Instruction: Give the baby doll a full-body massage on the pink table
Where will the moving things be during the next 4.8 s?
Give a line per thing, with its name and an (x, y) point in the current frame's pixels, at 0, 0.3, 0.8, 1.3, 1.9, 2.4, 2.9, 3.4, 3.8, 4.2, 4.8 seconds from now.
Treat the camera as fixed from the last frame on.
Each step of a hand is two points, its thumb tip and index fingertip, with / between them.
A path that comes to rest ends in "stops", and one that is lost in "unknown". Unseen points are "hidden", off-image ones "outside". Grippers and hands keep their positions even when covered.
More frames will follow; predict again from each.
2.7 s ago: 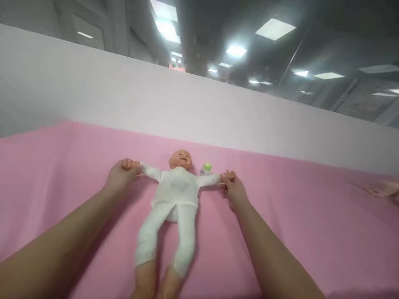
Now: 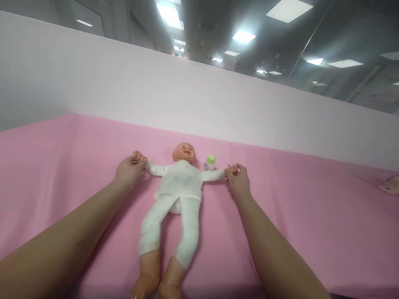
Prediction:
left hand: (149, 162)/(144, 162) (169, 176)/(172, 171) (162, 167)/(162, 164) (144, 161)/(141, 162) (168, 187)/(172, 185) (149, 159)/(144, 158) (147, 160)/(142, 161) (170, 184)/(178, 183) (148, 159)/(144, 158) (143, 163)/(139, 164) (168, 186)/(176, 180)
right hand: (224, 170)/(234, 164) (202, 182)/(201, 176) (214, 170)/(218, 162) (222, 174)/(227, 175) (199, 193)/(189, 187) (224, 166)/(228, 164) (224, 171)/(229, 168) (198, 189)/(188, 182) (224, 167)/(227, 162) (222, 176)/(227, 180) (197, 190)/(188, 181)

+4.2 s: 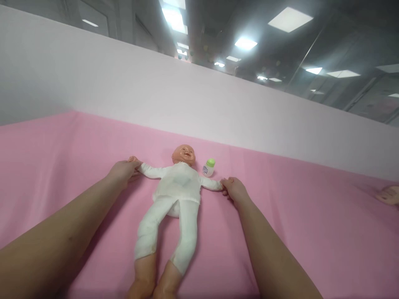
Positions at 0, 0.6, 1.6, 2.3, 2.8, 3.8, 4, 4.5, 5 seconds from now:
baby doll in white outfit: (178, 193) (179, 192) (177, 192) (177, 192) (178, 192) (186, 189) (187, 188) (185, 189) (183, 190)
left hand: (142, 164)/(138, 164) (166, 188)/(175, 182) unknown
right hand: (221, 179)/(226, 184) (195, 193)/(187, 183) (219, 177)/(224, 177) (196, 191)/(190, 181) unknown

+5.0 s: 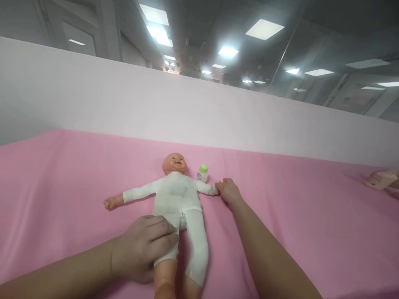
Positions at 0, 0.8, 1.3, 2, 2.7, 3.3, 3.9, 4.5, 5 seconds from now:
left hand: (171, 261)/(185, 244) (167, 208)/(173, 192) (174, 272)/(182, 250) (168, 211)/(173, 192) (170, 254)/(184, 237) (165, 211)/(171, 192) (168, 215)/(177, 197) (171, 255)/(187, 238) (170, 214)/(177, 200)
right hand: (216, 183)/(221, 179) (192, 189)/(186, 180) (220, 177)/(224, 174) (196, 184)/(193, 178) (218, 176)/(217, 177) (209, 179)/(213, 172) (190, 191)/(188, 180) (220, 183)/(225, 180) (197, 185)/(201, 171)

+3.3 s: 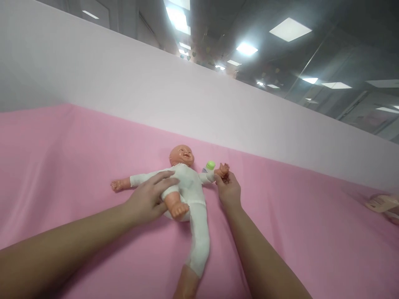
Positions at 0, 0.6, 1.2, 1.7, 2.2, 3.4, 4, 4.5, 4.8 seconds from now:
left hand: (171, 200)/(179, 182) (175, 205)/(185, 189) (177, 244)/(195, 230) (175, 204)/(184, 192) (175, 225)/(188, 207) (170, 205)/(184, 196) (173, 258)/(196, 250) (169, 245)/(194, 237) (172, 206)/(182, 192)
right hand: (216, 175)/(220, 170) (196, 185)/(194, 173) (224, 181)/(229, 179) (204, 180)/(209, 167) (203, 178)/(210, 167) (196, 184)/(185, 177) (216, 175)/(224, 168) (223, 176)/(230, 172) (202, 182)/(194, 172)

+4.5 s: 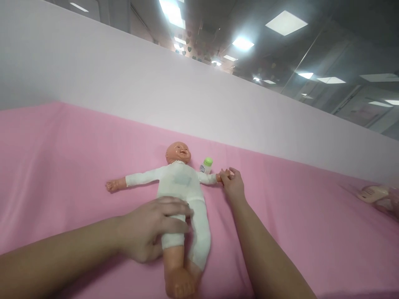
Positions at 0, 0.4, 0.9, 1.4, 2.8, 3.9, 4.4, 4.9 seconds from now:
baby doll in white outfit: (181, 192) (181, 192) (181, 194) (181, 192) (162, 191) (166, 191) stops
left hand: (167, 244)/(192, 235) (169, 205)/(179, 191) (169, 221)/(184, 206) (151, 252)/(186, 250) (149, 170)/(142, 153) (144, 154)/(144, 158) (138, 152)/(136, 153) (166, 175)/(173, 166)
right hand: (220, 174)/(227, 170) (199, 181)/(191, 171) (199, 179)/(200, 169) unknown

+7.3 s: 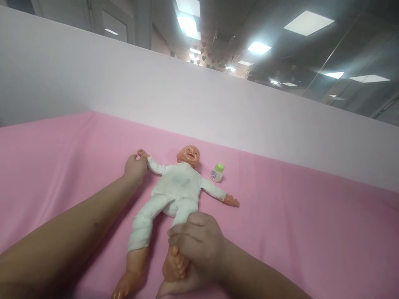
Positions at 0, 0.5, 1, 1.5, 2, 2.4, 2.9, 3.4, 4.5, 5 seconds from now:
right hand: outside/(169, 253) outside/(163, 272) (181, 214)/(185, 193) (161, 268)/(175, 237) outside/(162, 280) (179, 230)/(183, 211) (178, 226)/(179, 207) outside/(160, 277) (181, 224)/(180, 208) outside/(159, 274)

